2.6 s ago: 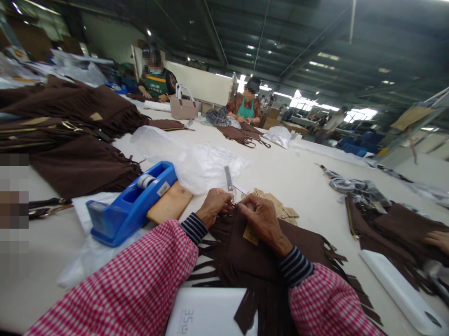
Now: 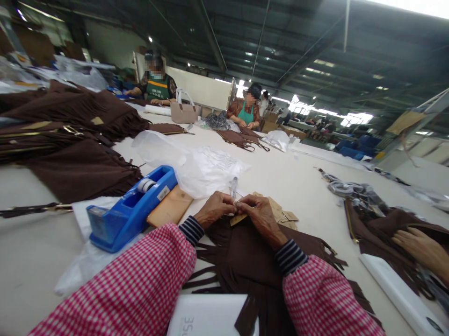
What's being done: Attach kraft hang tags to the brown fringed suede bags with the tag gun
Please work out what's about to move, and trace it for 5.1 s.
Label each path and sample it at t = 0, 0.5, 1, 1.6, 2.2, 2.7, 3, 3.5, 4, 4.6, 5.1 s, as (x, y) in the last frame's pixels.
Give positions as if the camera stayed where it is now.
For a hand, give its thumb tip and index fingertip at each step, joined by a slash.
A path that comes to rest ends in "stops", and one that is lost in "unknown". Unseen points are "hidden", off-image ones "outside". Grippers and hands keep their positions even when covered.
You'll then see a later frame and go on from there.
brown fringed suede bag: (254, 257) (254, 257) (254, 257) (254, 257) (254, 257) (254, 257) (254, 257) (252, 246) (252, 247) (255, 249) (284, 269)
kraft hang tag with string: (238, 219) (239, 217) (229, 220) (225, 220) (236, 203) (237, 205) (232, 205) (211, 190) hidden hidden hidden
left hand: (238, 211)/(239, 213) (236, 204)/(234, 207) (231, 193)/(232, 196) (229, 193)/(229, 196) (230, 197)/(227, 197) (236, 202)/(237, 198) (235, 203)/(240, 197) (210, 182)/(212, 180) (231, 194)/(230, 193) (235, 216)/(232, 215) (236, 207)/(224, 215)
right hand: (238, 203)/(236, 208) (240, 204)/(240, 208) (244, 221)/(240, 213) (238, 218)/(227, 214) (245, 209)/(248, 211) (243, 207)/(245, 208) (243, 203)/(243, 204) (237, 195)/(238, 195) (238, 190)/(239, 186) (241, 189)/(243, 185) (335, 259)/(328, 253)

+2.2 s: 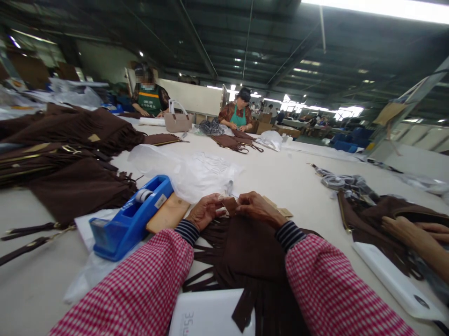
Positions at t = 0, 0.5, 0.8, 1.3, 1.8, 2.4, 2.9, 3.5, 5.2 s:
brown fringed suede bag: (253, 247) (253, 247) (253, 247) (246, 243) (245, 244) (247, 244) (277, 262) (304, 271) hidden
kraft hang tag with string: (229, 204) (231, 206) (226, 207) (206, 194) hidden hidden hidden hidden hidden
left hand: (223, 199)/(221, 200) (229, 204)/(230, 200) (228, 205)/(233, 198) (204, 187)/(206, 185) (225, 196)/(225, 196) (230, 217)/(227, 217) (229, 208)/(219, 217) (246, 236)/(230, 239) (269, 177)/(264, 172)
right hand: (239, 210)/(242, 211) (237, 207)/(239, 209) (237, 204)/(237, 205) (232, 197)/(233, 197) (232, 192)/(233, 188) (234, 190)/(236, 187) (324, 248)/(319, 243) (328, 258)/(341, 271) (346, 304)/(335, 292)

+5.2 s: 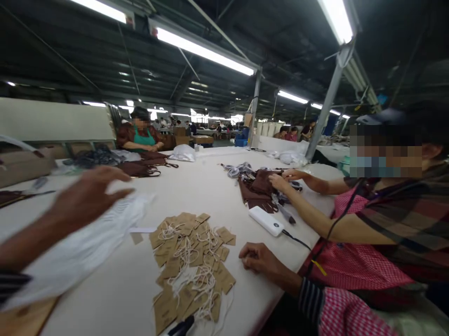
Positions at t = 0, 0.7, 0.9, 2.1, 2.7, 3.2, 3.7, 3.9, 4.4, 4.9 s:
pile of kraft hang tags: (191, 266) (191, 266) (191, 266) (198, 264) (193, 265) (188, 256) (191, 244) (195, 235) stops
left hand: (159, 203)/(157, 198) (180, 265)/(185, 247) (181, 263)/(185, 247) (178, 273)/(183, 251) (150, 270)/(151, 267) (140, 269)/(142, 268) (143, 269)/(145, 270) (144, 271)/(146, 270) (146, 272)/(148, 274) (148, 271)/(150, 273)
right hand: (247, 263)/(241, 259) (247, 268)/(243, 266) (247, 267)/(243, 266) (244, 265)/(244, 268) (243, 268)/(242, 266) (208, 293)/(201, 270) (153, 326)/(150, 303) (176, 270)/(172, 264) (199, 280)/(198, 287) (200, 281)/(201, 288)

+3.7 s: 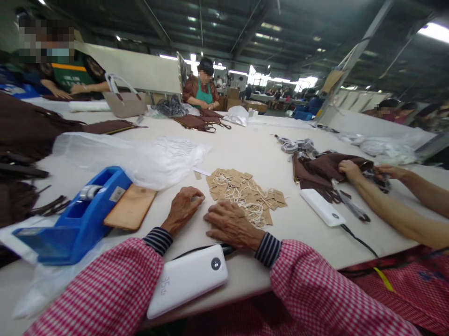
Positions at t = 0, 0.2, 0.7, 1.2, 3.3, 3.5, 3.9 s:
right hand: (209, 234)/(207, 220) (226, 209)/(223, 203) (245, 224)/(243, 227) (244, 225)/(244, 230) (248, 226)/(243, 223) (248, 222)/(244, 227) (246, 223)/(246, 229)

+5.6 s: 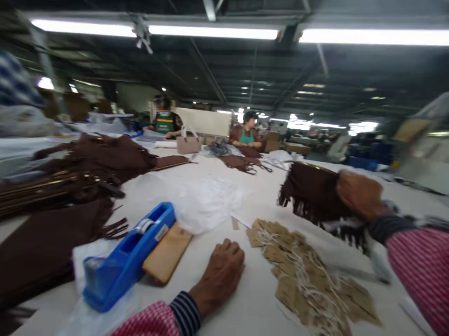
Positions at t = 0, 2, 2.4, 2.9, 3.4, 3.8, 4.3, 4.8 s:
brown fringed suede bag: hidden outside (296, 304) (286, 304) (287, 298) (283, 304) (289, 314) (291, 309)
left hand: (243, 263)/(242, 265) (298, 295)/(296, 271) (258, 272)/(259, 256) (237, 260)/(238, 259) (221, 238)/(220, 242) (247, 265)/(244, 245) (245, 270)/(246, 237) (229, 255)/(233, 243)

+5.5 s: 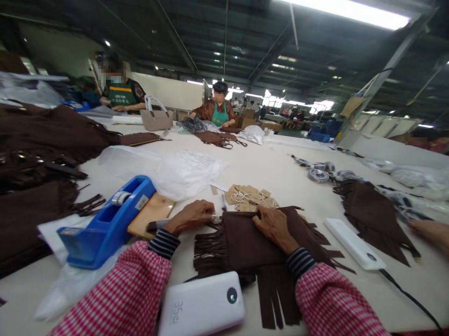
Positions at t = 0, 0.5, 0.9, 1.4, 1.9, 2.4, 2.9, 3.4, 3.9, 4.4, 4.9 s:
kraft hang tag with string: hidden hidden (236, 192) (231, 195) (230, 199) (224, 202) (219, 216) (231, 220) (240, 216) (239, 218) (251, 232)
left hand: (217, 217)/(214, 218) (228, 216)/(226, 214) (229, 215)/(226, 214) (230, 206)/(229, 196) (225, 194)/(229, 201) (222, 191)/(222, 203) (221, 195)/(220, 199) (225, 199)/(222, 209) (211, 214)/(216, 212) (217, 216)/(226, 212) (217, 217)/(219, 216)
right hand: (257, 215)/(258, 215) (252, 197)/(248, 195) (236, 185)/(235, 188) (226, 177)/(230, 181) (233, 189)/(229, 181) (224, 201)/(219, 198) (222, 206)/(213, 186) (229, 205)/(230, 210) (242, 218)/(242, 221) (239, 219)/(240, 222) (232, 213)/(230, 215)

